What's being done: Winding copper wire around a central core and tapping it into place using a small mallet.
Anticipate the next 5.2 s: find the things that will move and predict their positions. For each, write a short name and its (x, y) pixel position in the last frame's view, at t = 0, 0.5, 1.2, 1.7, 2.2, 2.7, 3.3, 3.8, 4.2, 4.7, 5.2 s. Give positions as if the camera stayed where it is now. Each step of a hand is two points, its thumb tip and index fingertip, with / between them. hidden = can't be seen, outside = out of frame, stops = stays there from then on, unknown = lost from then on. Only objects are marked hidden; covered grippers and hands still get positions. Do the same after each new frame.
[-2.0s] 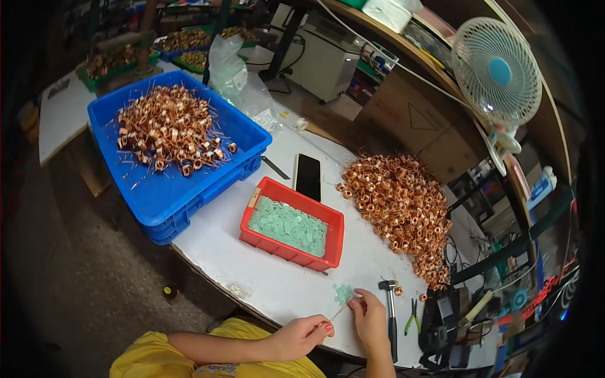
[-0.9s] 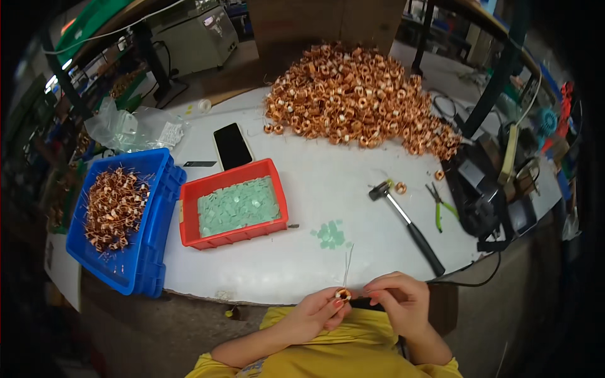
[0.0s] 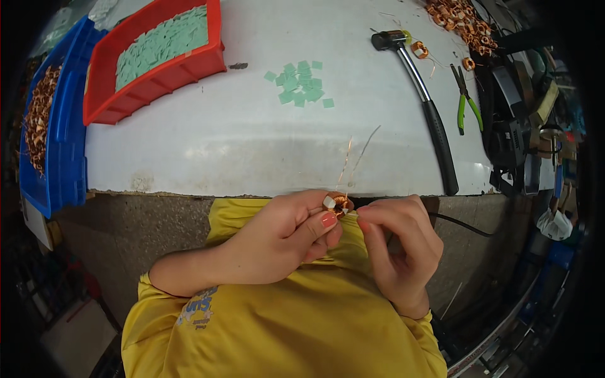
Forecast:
copper wire coil with white core: (337, 205) (343, 203) (347, 207) (341, 197) (321, 194) (325, 210) (345, 191) (352, 183) (349, 182) (352, 183) (352, 177)
small mallet with black handle: (426, 101) (426, 101) (426, 101) (426, 101) (468, 105) (462, 214) (437, 228) (435, 224) (442, 219) (457, 223) (453, 221)
left hand: (330, 218)/(349, 214) (333, 222)/(354, 217) (333, 233)/(350, 220) (344, 219)/(351, 218) (323, 211)/(329, 212) (321, 223)/(332, 228) (339, 206)/(347, 208) (346, 201)/(355, 205) (348, 201)/(354, 208) (351, 202)/(357, 209) (353, 202)/(359, 209)
right hand: (362, 226)/(360, 216) (362, 226)/(355, 212) (365, 223)/(351, 215) (433, 145)/(450, 122) (461, 128)/(464, 116) (458, 224)/(447, 213) (428, 239)/(434, 240) (429, 234)/(435, 237) (443, 233)/(443, 237) (443, 235)/(450, 223) (442, 226)/(451, 219)

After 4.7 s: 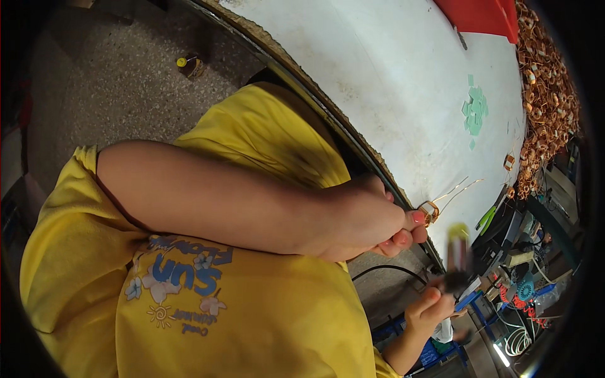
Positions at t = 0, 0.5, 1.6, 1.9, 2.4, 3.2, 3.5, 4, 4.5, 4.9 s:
copper wire coil with white core: (509, 163) (509, 163) (509, 163) (509, 163) (509, 163) (514, 177) (516, 184) (430, 262) (413, 273) (420, 263)
small mallet with black handle: (443, 287) (440, 283) (461, 245) (459, 241) (480, 219) (482, 211) stops
right hand: (430, 289)/(430, 280) (431, 281)/(432, 278) (454, 245)/(444, 243) (455, 238)/(446, 235) (460, 226)/(477, 209) (505, 158)/(512, 158) (506, 184)/(524, 175) (450, 269)/(468, 235) (438, 255)/(434, 262) (408, 291)/(402, 294)

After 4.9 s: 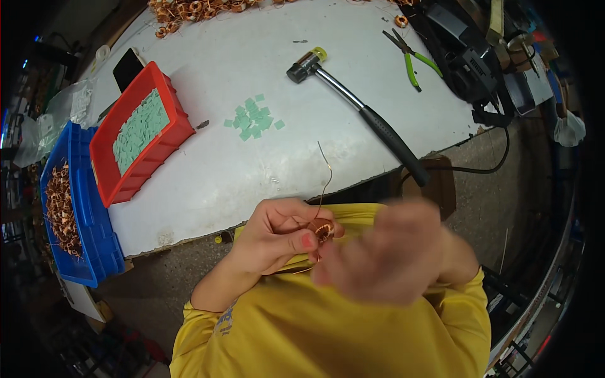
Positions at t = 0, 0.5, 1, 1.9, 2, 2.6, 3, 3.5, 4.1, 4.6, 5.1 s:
copper wire coil with white core: (322, 231) (325, 247) (295, 220) (316, 233) (318, 234) (320, 240) (266, 203) (253, 194) (244, 199) (294, 191) (339, 184)
left hand: (311, 249)/(323, 223) (314, 255)/(335, 231) (292, 237)/(301, 198) (326, 249)/(316, 211) (327, 250)/(310, 219) (325, 253)/(293, 241) (277, 211)/(264, 180) (245, 195)/(257, 158) (255, 206)/(247, 171) (338, 184)/(311, 129) (342, 191)/(332, 191)
right hand: (336, 253)/(344, 255) (312, 204)/(319, 208) (341, 259)/(346, 248) (353, 170)/(329, 190) (336, 187)/(319, 212) (343, 180)/(334, 209) (319, 177)/(308, 161) (273, 241)/(264, 236) (304, 225)/(290, 224) (336, 155)/(318, 163) (348, 158)/(343, 172)

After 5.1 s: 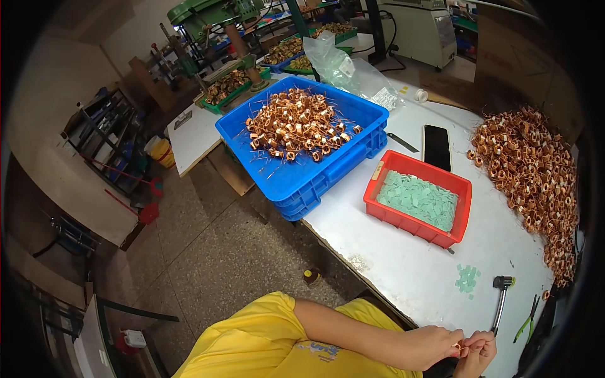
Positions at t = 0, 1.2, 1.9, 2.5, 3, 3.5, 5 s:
copper wire coil with white core: (459, 348) (434, 321) (442, 339) (444, 340) (445, 341) (442, 344) (426, 334)
small mallet with black handle: (495, 325) (495, 325) (495, 325) (495, 325) (495, 325) (495, 325) (518, 335)
left hand: (450, 352)/(446, 348) (430, 328)/(442, 324) (432, 348)/(446, 340) (429, 348)/(446, 340) (429, 353)/(448, 342) (434, 353)/(444, 348) (413, 339)/(416, 343)
right hand: (478, 340)/(466, 345) (473, 309)/(476, 301) (442, 355)/(447, 348) (443, 354)/(445, 346) (445, 355)/(447, 347) (439, 352)/(444, 347) (502, 343)/(508, 333)

